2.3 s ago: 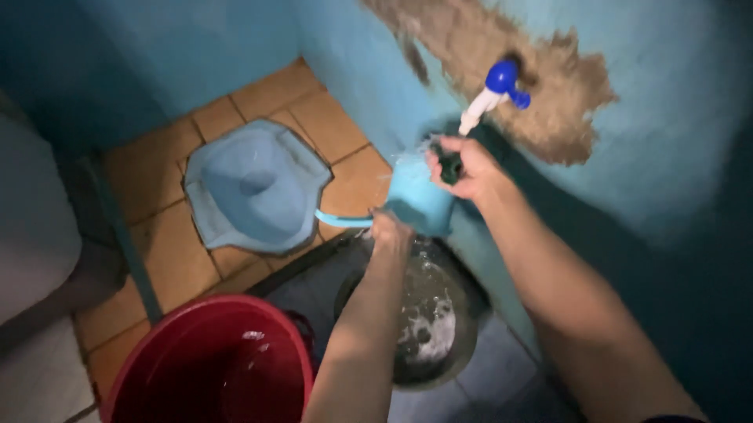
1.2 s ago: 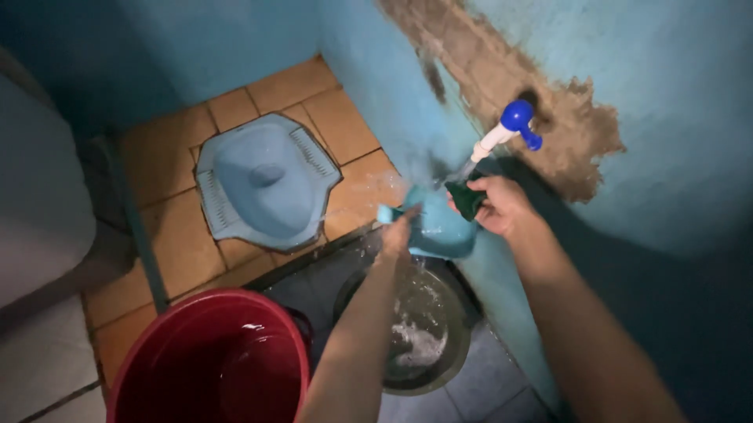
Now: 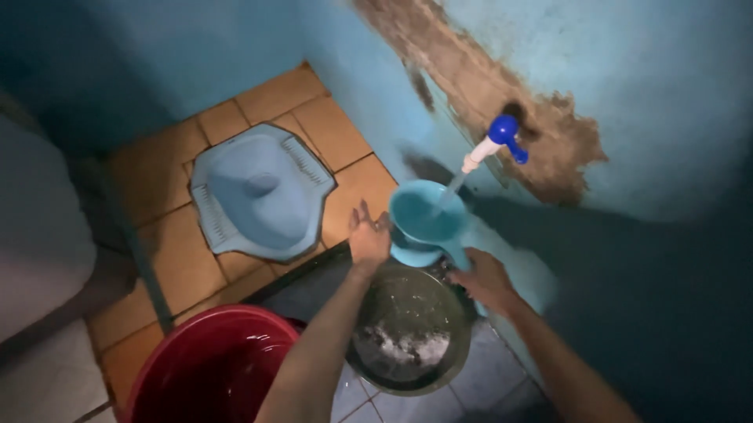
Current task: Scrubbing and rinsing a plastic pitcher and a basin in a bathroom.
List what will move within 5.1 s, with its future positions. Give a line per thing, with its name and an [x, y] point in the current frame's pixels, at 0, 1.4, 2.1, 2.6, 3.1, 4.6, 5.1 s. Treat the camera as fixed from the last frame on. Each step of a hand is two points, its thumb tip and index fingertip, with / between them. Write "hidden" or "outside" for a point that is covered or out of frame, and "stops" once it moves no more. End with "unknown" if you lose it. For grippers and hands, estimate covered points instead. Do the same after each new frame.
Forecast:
light blue plastic dipper pitcher: [427, 219] [427, 211] [408, 169] [396, 213] [426, 239] [377, 289] [217, 352]
dark green scouring pad: [453, 276] [445, 176] [462, 202] [455, 190] [455, 188] hidden hidden
left hand: [389, 216]/[366, 198] [398, 222]/[426, 221] [405, 185]/[411, 180] [415, 181]/[416, 183] [423, 216]/[416, 212] [320, 323]/[343, 317] outside/[174, 397]
right hand: [451, 274]/[458, 259] [443, 151]/[441, 146] [455, 173]/[453, 177] [459, 168]/[451, 167] [462, 168]/[458, 166] [464, 148]/[467, 136] unknown

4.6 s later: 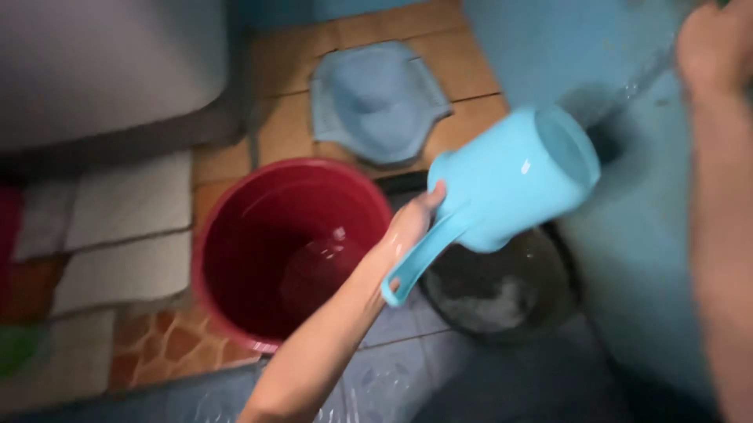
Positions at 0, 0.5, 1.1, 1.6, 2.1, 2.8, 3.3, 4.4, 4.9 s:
light blue plastic dipper pitcher: [508, 179] [324, 158] [323, 261] [308, 248] stops
dark green scouring pad: hidden hidden [552, 234] [519, 299] [481, 373] [548, 356] [608, 316] hidden [517, 264]
olive green plastic basin: [497, 280] [497, 280] [497, 280] [494, 273] [506, 316] [516, 361] [527, 344] [514, 297] [515, 291]
left hand: [439, 182]/[461, 193] [233, 189]/[267, 183] [311, 294]/[313, 290] [313, 293]/[311, 260] [469, 398]/[466, 337] [433, 277]/[448, 285] [448, 268]/[456, 263] [435, 285]/[422, 262] [440, 285]/[429, 261]

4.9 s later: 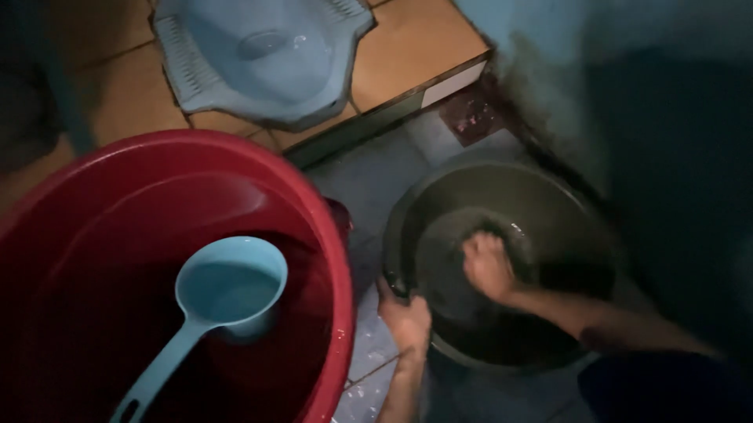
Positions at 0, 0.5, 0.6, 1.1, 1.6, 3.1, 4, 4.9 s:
dark green scouring pad: [489, 233] [460, 292] [506, 309] hidden hidden hidden hidden [440, 369]
olive green plastic basin: [499, 264] [506, 261] [503, 268] [487, 258] [497, 258] [512, 275] [499, 289] [479, 272]
left hand: [413, 290]/[390, 264] [424, 292]/[391, 264] [422, 290]/[390, 259] [411, 278]/[384, 251] [412, 281]/[383, 252] [424, 320]/[409, 294] [435, 330]/[441, 285] [417, 265]/[417, 238]
right hand: [466, 263]/[467, 252] [469, 311]/[456, 290] [515, 320]/[491, 287] [510, 275]/[490, 259] [512, 254]/[509, 246] [460, 323]/[441, 303] [469, 331]/[462, 292] [435, 394]/[432, 349]

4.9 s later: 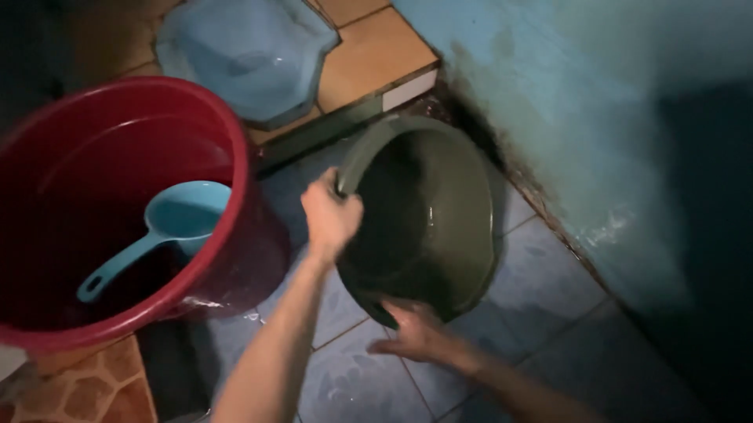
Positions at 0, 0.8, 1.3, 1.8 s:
olive green plastic basin: [416, 221] [387, 201] [397, 208] [399, 196]
left hand: [345, 193]/[346, 172] [321, 234]/[305, 203] [331, 244]/[312, 218] [348, 241]/[295, 215]
right hand: [379, 330]/[381, 295] [415, 286]/[415, 274] [418, 287]/[424, 277] [413, 295]/[410, 284]

